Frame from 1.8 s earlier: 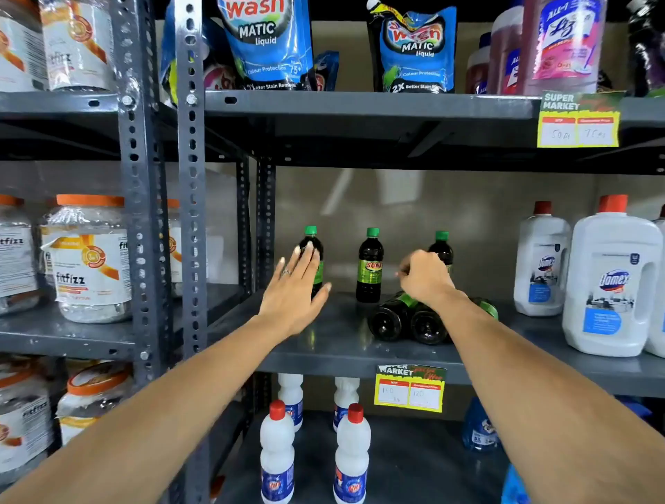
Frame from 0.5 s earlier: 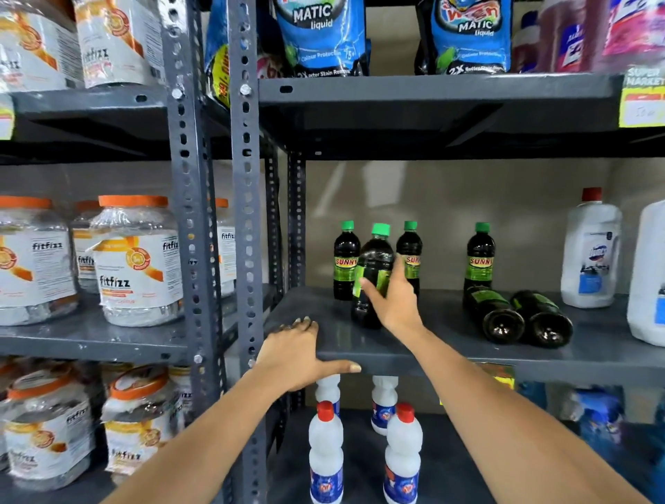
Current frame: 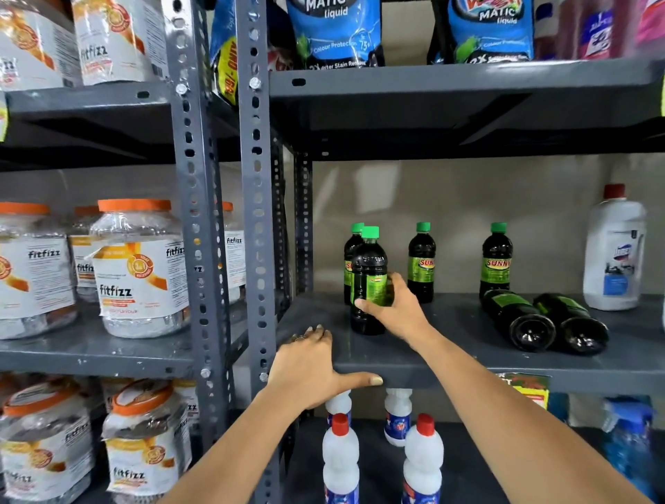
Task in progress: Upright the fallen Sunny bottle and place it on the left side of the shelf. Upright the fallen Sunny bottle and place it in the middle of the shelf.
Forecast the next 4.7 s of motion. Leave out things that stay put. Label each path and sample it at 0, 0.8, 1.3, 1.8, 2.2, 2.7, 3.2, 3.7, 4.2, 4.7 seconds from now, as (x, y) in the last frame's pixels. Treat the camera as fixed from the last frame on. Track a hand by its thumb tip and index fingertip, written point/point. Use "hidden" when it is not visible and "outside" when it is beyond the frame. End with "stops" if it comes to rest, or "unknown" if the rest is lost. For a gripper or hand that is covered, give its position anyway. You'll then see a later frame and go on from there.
dark Sunny bottle with green cap: (369, 282) (364, 281) (359, 280) stops
dark Sunny bottle with green cap: (517, 318) (517, 318) (517, 318) (517, 318) (517, 318) (520, 322) (514, 320) (457, 283) (444, 278) (446, 279)
left hand: (376, 381)/(326, 330) (376, 379)/(327, 330) (376, 379)/(325, 331) (377, 379)/(326, 329) (417, 386)/(381, 334) (457, 391)/(407, 328) (456, 394)/(407, 329) (460, 400)/(413, 330) stops
right hand: (357, 303)/(376, 278) (353, 314)/(373, 279) (359, 315)/(369, 287) (353, 316)/(369, 287) (433, 279)/(440, 275) (486, 306)/(514, 298) (475, 304)/(502, 296) (433, 289)/(465, 263) (433, 300)/(453, 275) (436, 310)/(459, 271)

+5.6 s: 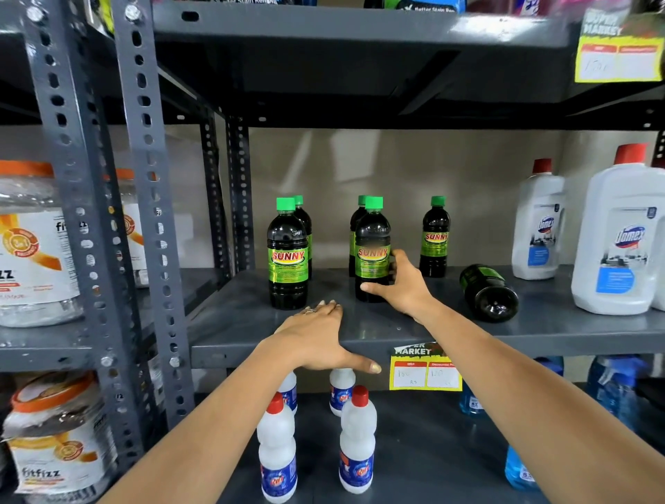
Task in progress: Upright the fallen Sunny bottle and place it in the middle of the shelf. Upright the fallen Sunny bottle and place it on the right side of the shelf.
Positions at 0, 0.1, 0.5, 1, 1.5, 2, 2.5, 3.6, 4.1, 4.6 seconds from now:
dark Sunny bottle with green cap: (372, 250) (373, 251) (374, 252) (376, 250) (376, 250) (376, 250) (376, 250) (379, 248) (379, 258) (384, 256)
dark Sunny bottle with green cap: (488, 292) (488, 292) (488, 292) (497, 292) (483, 248) (473, 250) (467, 250) (466, 250) (484, 256) (489, 259)
left hand: (378, 368)/(343, 301) (378, 369)/(344, 301) (379, 369)/(346, 303) (467, 359)/(429, 304) (463, 348)/(433, 299) (457, 351)/(433, 300) (463, 347)/(432, 299) (392, 292)/(359, 280) (401, 293)/(371, 271) (407, 298)/(362, 276)
right hand: (360, 287)/(384, 256) (361, 287)/(385, 257) (367, 277)/(400, 246) (465, 268)/(494, 288) (466, 256)/(474, 251) (463, 274)/(481, 244) (458, 284)/(470, 250) (454, 281)/(474, 253) (470, 290)/(494, 264) (492, 269)/(525, 246)

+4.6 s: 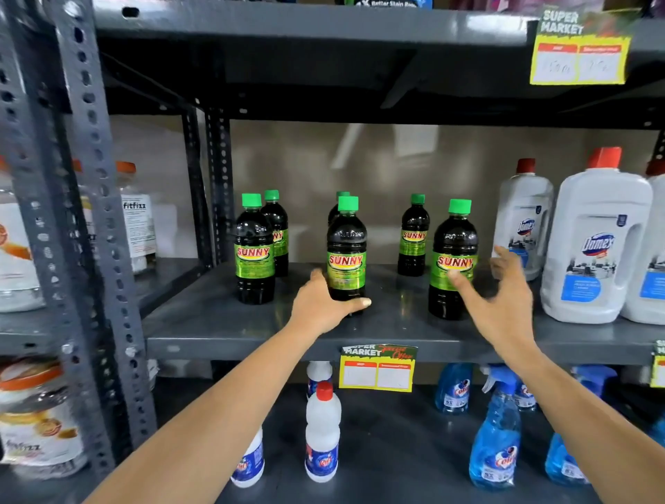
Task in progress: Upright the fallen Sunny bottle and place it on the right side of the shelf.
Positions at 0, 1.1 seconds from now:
dark Sunny bottle with green cap: (253, 250) (238, 257)
left hand: (366, 298)/(328, 274) (238, 364)/(201, 296)
right hand: (449, 274)/(488, 250) (219, 301)/(248, 271)

